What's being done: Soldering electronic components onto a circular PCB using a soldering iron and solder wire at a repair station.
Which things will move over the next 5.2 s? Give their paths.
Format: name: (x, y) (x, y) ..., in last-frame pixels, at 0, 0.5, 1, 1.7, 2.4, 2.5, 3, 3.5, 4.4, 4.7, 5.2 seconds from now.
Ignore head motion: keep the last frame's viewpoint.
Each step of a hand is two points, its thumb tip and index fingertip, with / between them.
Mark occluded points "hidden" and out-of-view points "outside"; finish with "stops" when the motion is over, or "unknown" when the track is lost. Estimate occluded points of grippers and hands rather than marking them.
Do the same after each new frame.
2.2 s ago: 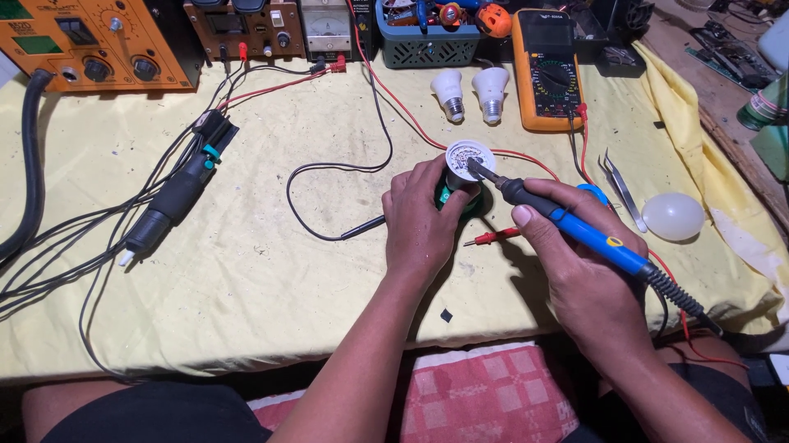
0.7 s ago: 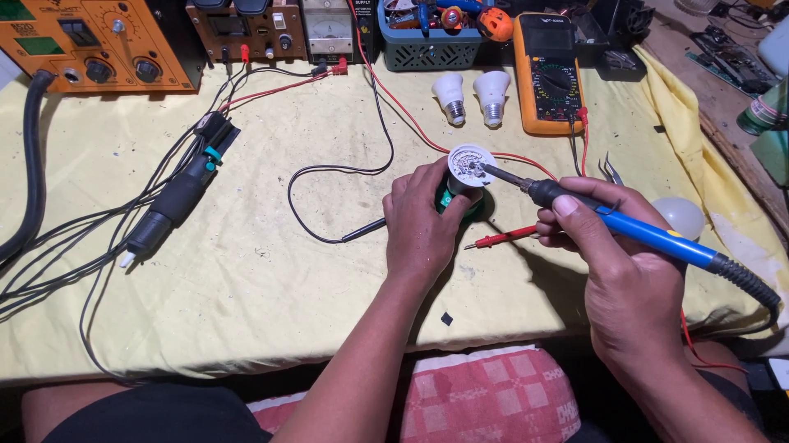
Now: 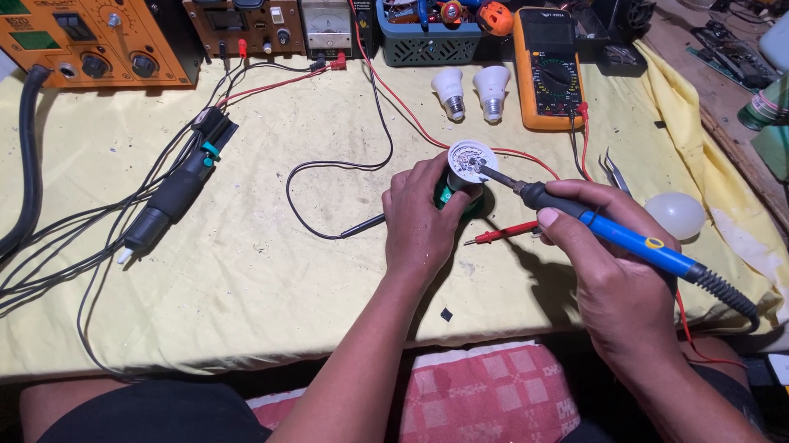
blue soldering iron: (610, 230) (601, 223) (610, 224) (596, 215) (591, 202) (585, 204) (573, 222) (570, 227) (571, 228) (567, 236) (620, 212)
right hand: (544, 213)/(549, 188) (537, 209)/(537, 189) (542, 208)/(544, 190) (531, 202)/(528, 187) (522, 189)/(515, 182) (517, 191)/(511, 184) (512, 202)/(507, 188) (510, 208)/(509, 193) (512, 207)/(510, 191) (509, 215)/(511, 195) (549, 187)/(555, 162)

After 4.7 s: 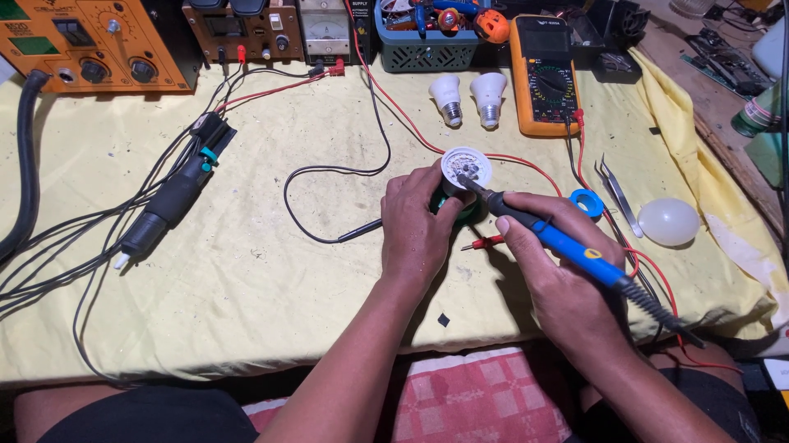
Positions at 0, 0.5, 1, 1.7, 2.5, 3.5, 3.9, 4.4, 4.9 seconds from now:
blue soldering iron: (562, 242) (614, 219) (610, 221) (652, 215) (632, 188) (646, 186) (620, 198) (574, 218) (555, 222)
curved metal tweezers: (620, 199) hidden hidden hidden (615, 182) (567, 171) (524, 181) (429, 177) (440, 159)
left hand: (459, 197)/(454, 162) (459, 199)/(453, 161) (463, 201)/(450, 165) (458, 212)/(429, 168) (437, 226)/(424, 207) (531, 224)/(513, 185) (523, 219)/(520, 189) (434, 205)/(413, 168) (427, 162)/(426, 163)
right hand: (505, 222)/(507, 201) (544, 194)/(550, 169) (545, 190)/(555, 161) (602, 187)/(619, 165) (622, 206)/(615, 174) (558, 174)/(610, 143) (528, 193)/(579, 161) (524, 206)/(547, 184) (518, 214)/(528, 193)

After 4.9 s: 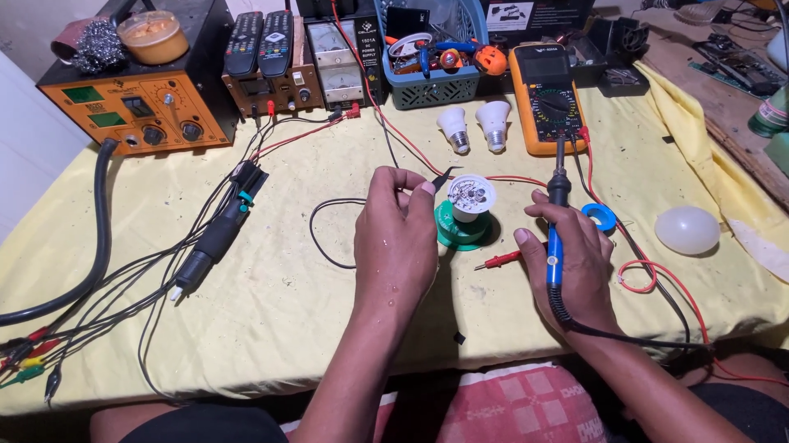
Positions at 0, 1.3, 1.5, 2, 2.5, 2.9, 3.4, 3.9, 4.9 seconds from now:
curved metal tweezers: (434, 187) (452, 204) (454, 205) (455, 205) (455, 196) (433, 196) (428, 187) (431, 185) (344, 201)
left hand: (424, 190)/(425, 190) (445, 220)/(448, 229) (449, 220)/(451, 231) (448, 221)/(445, 218) (450, 212)/(458, 215) (440, 196)/(451, 185) (428, 194)/(441, 179) (431, 192)/(444, 179) (340, 208)/(342, 208)

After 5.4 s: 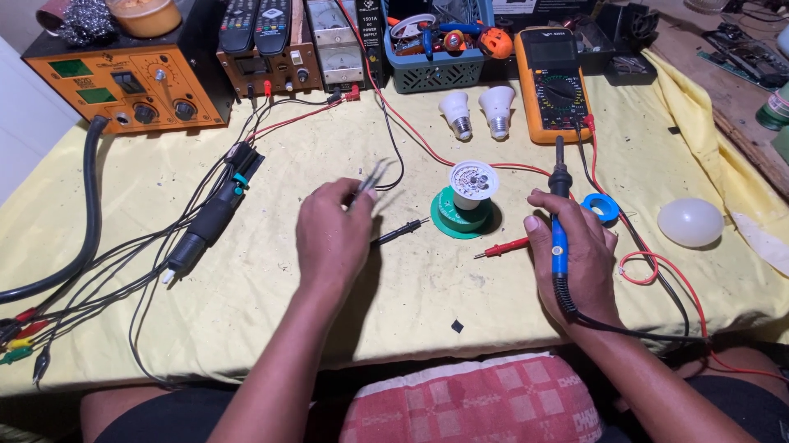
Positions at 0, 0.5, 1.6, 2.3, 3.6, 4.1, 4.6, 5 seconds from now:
blue soldering iron: (560, 233) (560, 231) (561, 228) (608, 222) (595, 213) (597, 214) (587, 219) (594, 201)
curved metal tweezers: (367, 186) (394, 207) (380, 219) stops
left hand: (370, 196)/(368, 193) (394, 221)/(384, 209) (486, 209)/(451, 157) (481, 209)/(457, 176) (465, 211)/(460, 175) (467, 211)/(462, 177) (468, 209)/(460, 176) (471, 206)/(461, 174)
right hand: (531, 217)/(530, 197) (536, 217)/(532, 197) (538, 217)/(540, 182) (578, 189)/(585, 156) (536, 189)/(529, 185) (535, 190)/(530, 185) (524, 201)/(517, 195) (532, 187)/(523, 188)

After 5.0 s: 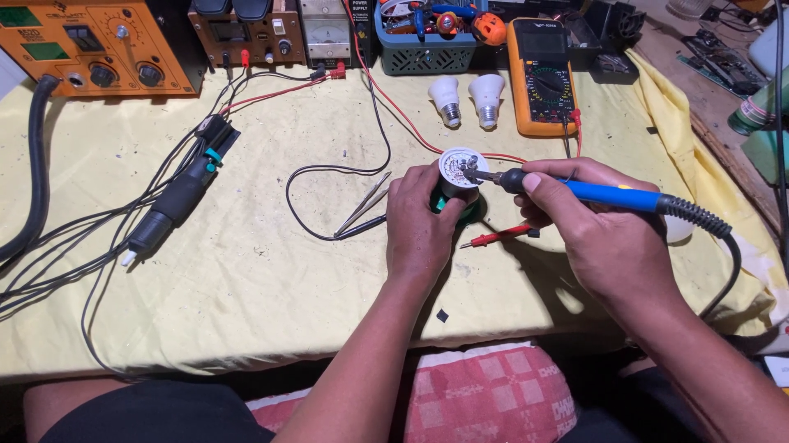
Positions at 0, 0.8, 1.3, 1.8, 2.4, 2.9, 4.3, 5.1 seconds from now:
blue soldering iron: (592, 193) (589, 198) (594, 196) (597, 196) (592, 202) (590, 209) (602, 197) (592, 204)
right hand: (531, 176)/(520, 178) (525, 188)/(515, 178) (529, 185)/(519, 173) (534, 185)/(523, 173) (531, 192)/(522, 180) (530, 196)/(521, 181) (544, 179)/(530, 170) (529, 192)/(522, 179)

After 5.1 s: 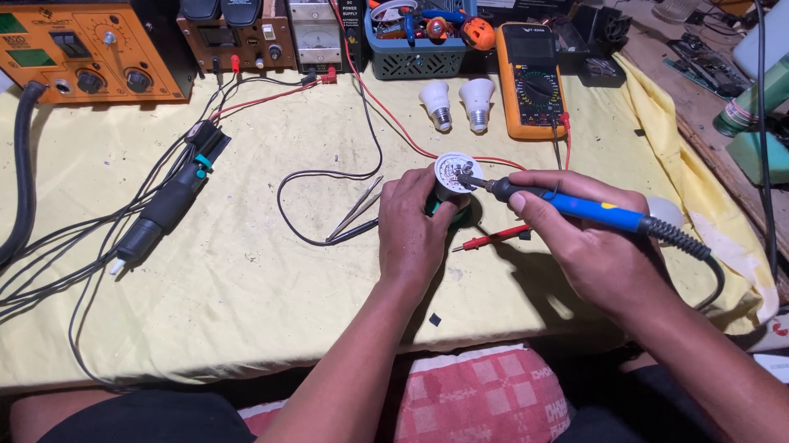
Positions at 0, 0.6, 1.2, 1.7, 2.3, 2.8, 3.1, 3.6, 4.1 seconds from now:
blue soldering iron: (579, 208) (583, 196) (577, 211) (579, 200) (575, 205) (602, 200) (589, 210) (579, 207) (578, 199)
right hand: (518, 196)/(511, 183) (518, 192)/(511, 177) (519, 199)/(511, 183) (517, 192)/(510, 181) (513, 198)/(507, 182) (546, 178)/(531, 168) (532, 190)/(517, 178) (522, 191)/(511, 179) (514, 190)/(508, 177)

